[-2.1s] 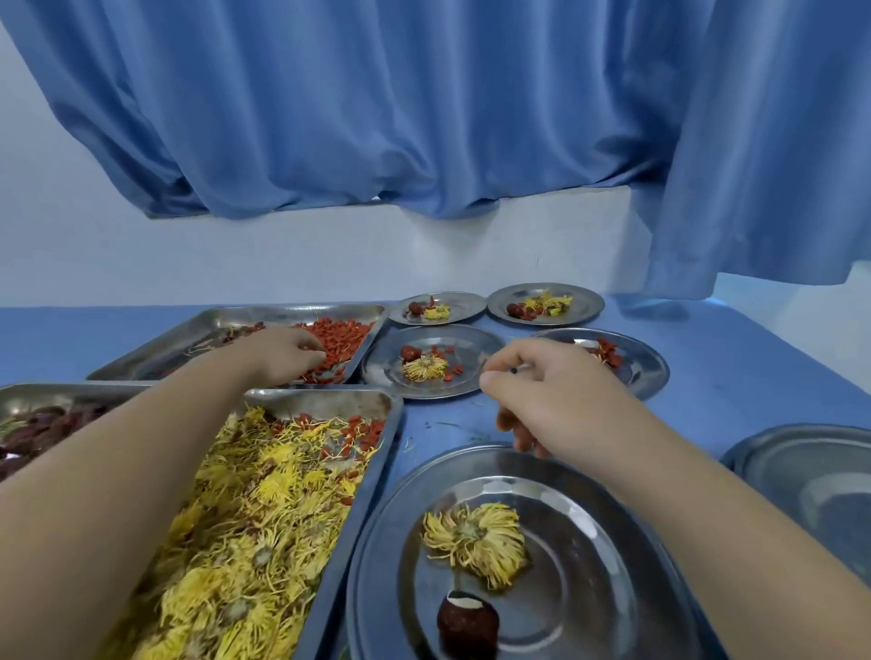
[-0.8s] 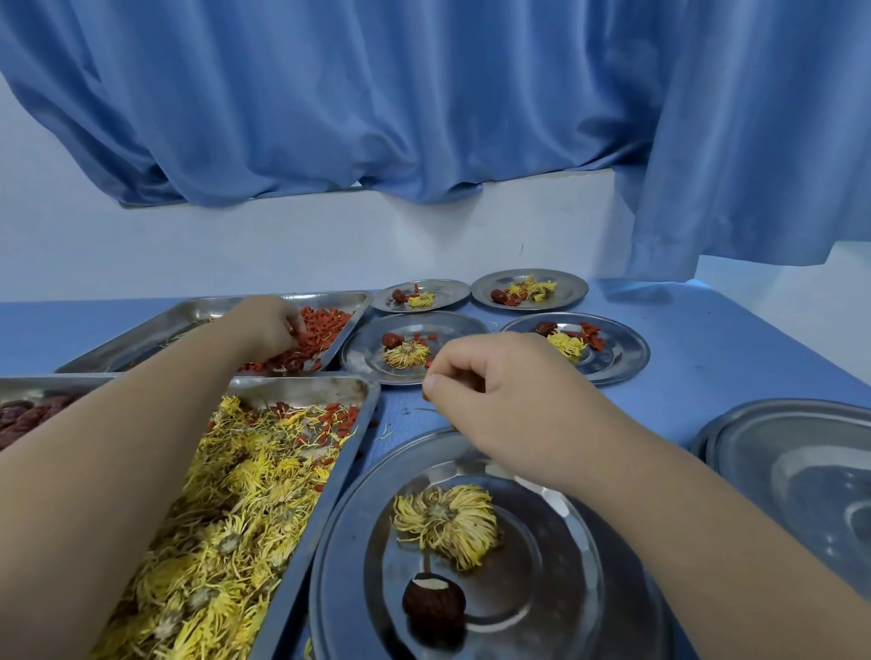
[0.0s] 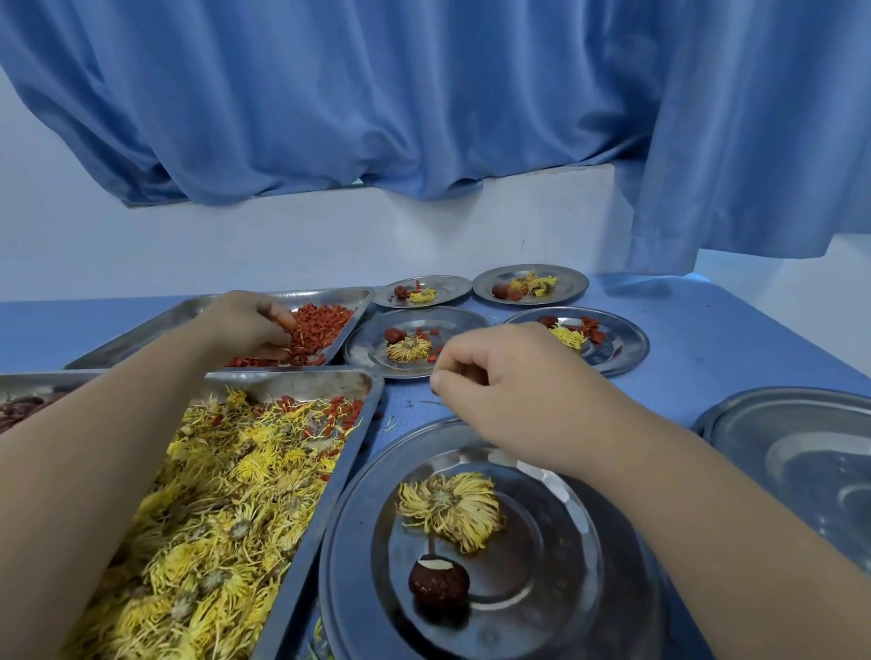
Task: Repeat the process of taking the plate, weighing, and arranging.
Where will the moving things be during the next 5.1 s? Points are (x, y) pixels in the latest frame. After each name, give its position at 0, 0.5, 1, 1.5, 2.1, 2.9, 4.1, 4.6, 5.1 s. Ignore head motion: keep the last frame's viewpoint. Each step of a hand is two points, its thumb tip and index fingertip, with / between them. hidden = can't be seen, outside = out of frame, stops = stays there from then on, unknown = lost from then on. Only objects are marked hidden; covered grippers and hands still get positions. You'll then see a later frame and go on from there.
pinch of red goji berries: (290, 332) (323, 306) (474, 447) (549, 516) (556, 540) (561, 576) (539, 596) stops
left hand: (282, 342)/(288, 333) (317, 315)/(320, 291) (460, 461)/(479, 438) (528, 532)/(585, 523) (596, 515)/(580, 516) (584, 496)/(581, 509) (498, 528)/(542, 487) (533, 501)/(540, 436) (523, 524)/(571, 493)
right hand: (435, 368)/(444, 401) (472, 297)/(481, 337) (661, 558)/(685, 626) (684, 596)/(691, 626) (678, 582)/(665, 593) (679, 580)/(672, 606) (609, 626)/(607, 636) (621, 620)/(613, 634) (638, 620)/(630, 632)

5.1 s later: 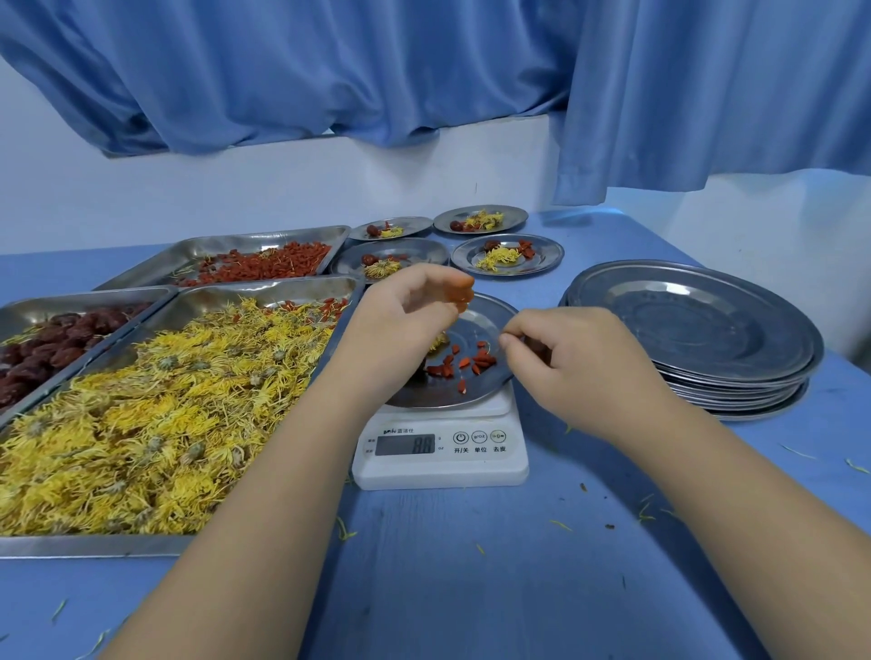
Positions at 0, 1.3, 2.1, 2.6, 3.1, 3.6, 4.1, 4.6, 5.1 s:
round steel plate: (442, 350) (442, 350) (482, 275) (636, 208) (643, 227) (607, 228) (570, 216) (561, 208) (572, 214)
pinch of red goji berries: (464, 363) (464, 363) (518, 291) (664, 219) (658, 238) (614, 233) (567, 216) stops
left hand: (450, 305)/(472, 282) (320, 277)/(336, 276) (319, 215)/(340, 208) (456, 143)/(473, 133) (467, 129)/(490, 120) (451, 160)/(483, 146) (434, 166)/(463, 152) (438, 158)/(464, 145) (487, 114)/(520, 102)
right hand: (503, 335)/(503, 350) (511, 343)/(522, 349) (575, 283)/(585, 273) (721, 219)/(726, 204) (705, 243)/(703, 227) (653, 234)/(646, 223) (584, 216)/(577, 212) (558, 198)/(551, 203) (578, 169)/(562, 170)

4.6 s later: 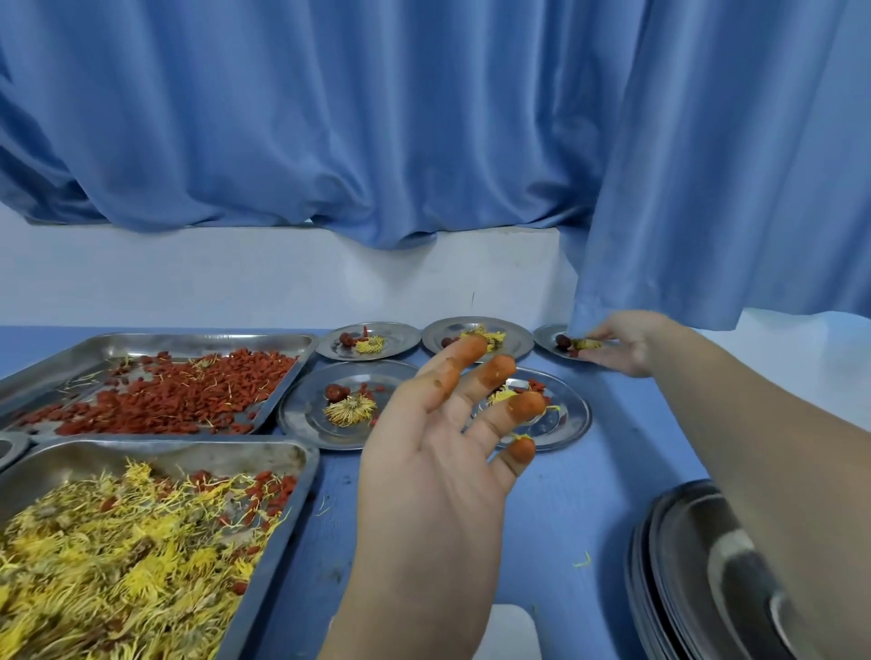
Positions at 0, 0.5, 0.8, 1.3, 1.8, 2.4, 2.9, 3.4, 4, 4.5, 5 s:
round steel plate: (728, 572) (728, 572) (728, 572) (794, 571) (778, 577) (485, 632) outside outside stops
left hand: (460, 367)/(506, 339) (650, 416)/(719, 376) outside outside outside outside outside outside outside outside outside
right hand: (584, 339)/(573, 342) (705, 401)/(661, 382) outside/(847, 598) outside outside outside outside outside outside outside outside

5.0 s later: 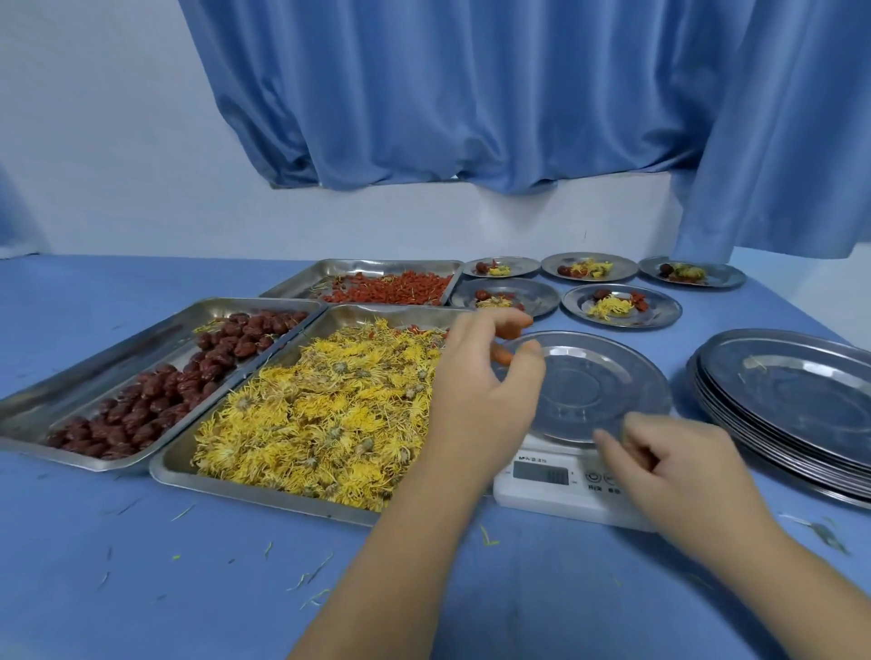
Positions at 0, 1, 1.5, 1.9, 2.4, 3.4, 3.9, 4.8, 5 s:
yellow dried chrysanthemum: hidden hidden hidden (336, 350) (496, 344) (580, 392) stops
left hand: (535, 341)/(538, 319) (363, 328)/(363, 327) (332, 351)/(351, 352) (349, 350)/(337, 351) (515, 331)/(502, 343) (444, 315)/(461, 323) (216, 336)/(226, 341) (201, 392)/(230, 381) (216, 379)/(213, 382)
right hand: (597, 439)/(660, 469) (609, 428)/(684, 461) (606, 430)/(679, 462) (600, 433)/(672, 464) (619, 415)/(693, 452) (557, 411)/(602, 451) (453, 421)/(468, 442) (457, 433)/(473, 455) (460, 429)/(478, 454)

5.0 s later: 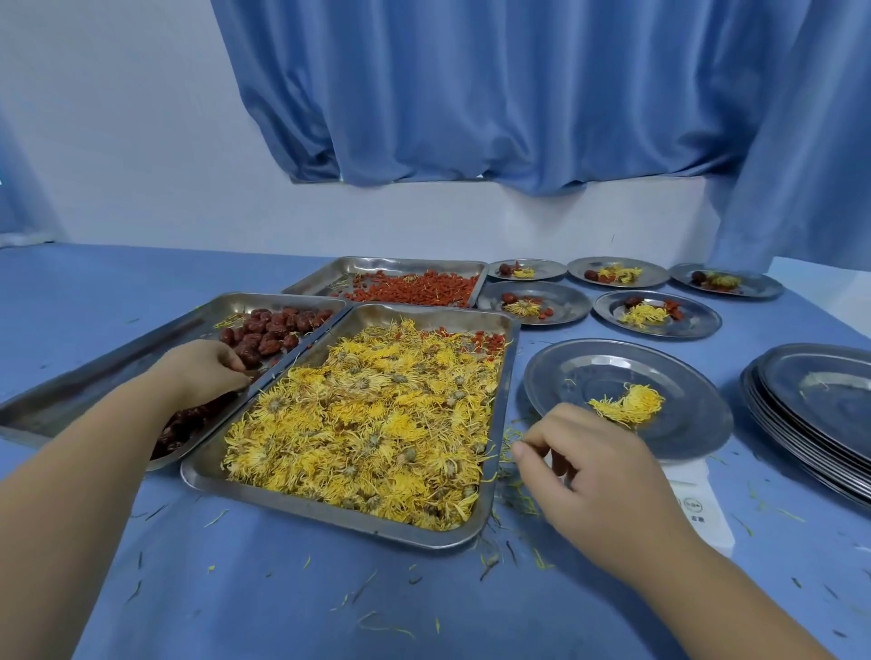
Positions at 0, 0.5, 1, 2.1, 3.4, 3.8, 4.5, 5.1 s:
dried red date: (249, 373) (382, 339) (577, 372) (569, 387) stops
pinch of red goji berries: hidden hidden hidden hidden hidden hidden (449, 269) (608, 332)
left hand: (243, 377)/(241, 381) (382, 327)/(375, 352) (577, 364)/(570, 369) (426, 280)/(423, 289) (440, 310)/(456, 316) (439, 306)/(449, 306) (452, 278)/(455, 270) (604, 329)/(618, 322)
right hand: (519, 444)/(537, 471) (625, 366)/(612, 417) (728, 339)/(698, 381) (586, 274)/(583, 283) (590, 274)/(587, 286) (592, 265)/(587, 279) (605, 259)/(599, 274) (669, 224)/(669, 238)

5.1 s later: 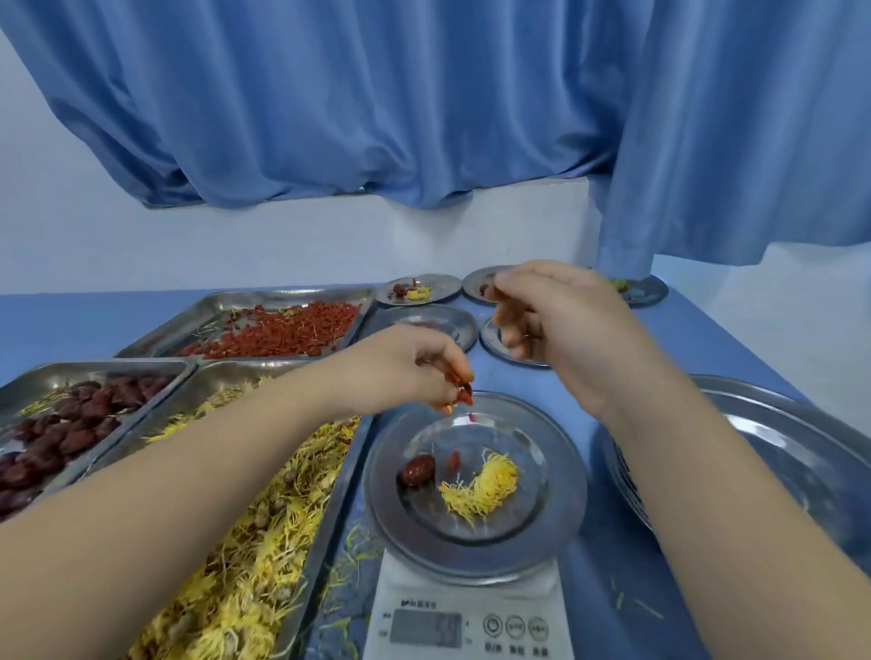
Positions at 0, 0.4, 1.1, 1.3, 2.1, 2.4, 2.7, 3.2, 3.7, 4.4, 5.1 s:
round steel plate: (475, 483) (475, 483) (475, 483) (475, 483) (475, 483) (475, 483) (483, 474) (542, 351) (671, 315) (673, 335) (673, 351)
yellow dried chrysanthemum: (483, 487) (483, 487) (483, 487) (483, 487) (483, 487) (483, 487) (490, 487) (553, 361) (678, 322) (682, 337) (678, 358)
dried red date: (416, 471) (416, 471) (416, 471) (416, 471) (416, 471) (416, 471) (424, 473) (489, 352) (623, 318) (634, 330) (636, 343)
pinch of red goji berries: (461, 393) (465, 423) (465, 448) (465, 448) (465, 448) (465, 448) (465, 452) (530, 339) (658, 310) (664, 330) (664, 343)
left hand: (451, 395)/(466, 385) (452, 414)/(486, 395) (466, 382)/(474, 400) (447, 397)/(471, 389) (374, 411)/(392, 404) (382, 422)/(398, 408) (361, 425)/(375, 401) (350, 433)/(401, 397) (375, 453)/(447, 398) (376, 435)/(424, 433) (365, 435)/(428, 393)
right hand: (493, 277)/(490, 298) (576, 424)/(576, 454) (575, 531)/(575, 552) (580, 523)/(580, 547) (557, 510)/(567, 532) (555, 524)/(563, 530) (565, 524)/(564, 515) (632, 382)/(639, 371) (750, 330)/(738, 321) (740, 347)/(733, 337) (707, 330)/(710, 324)

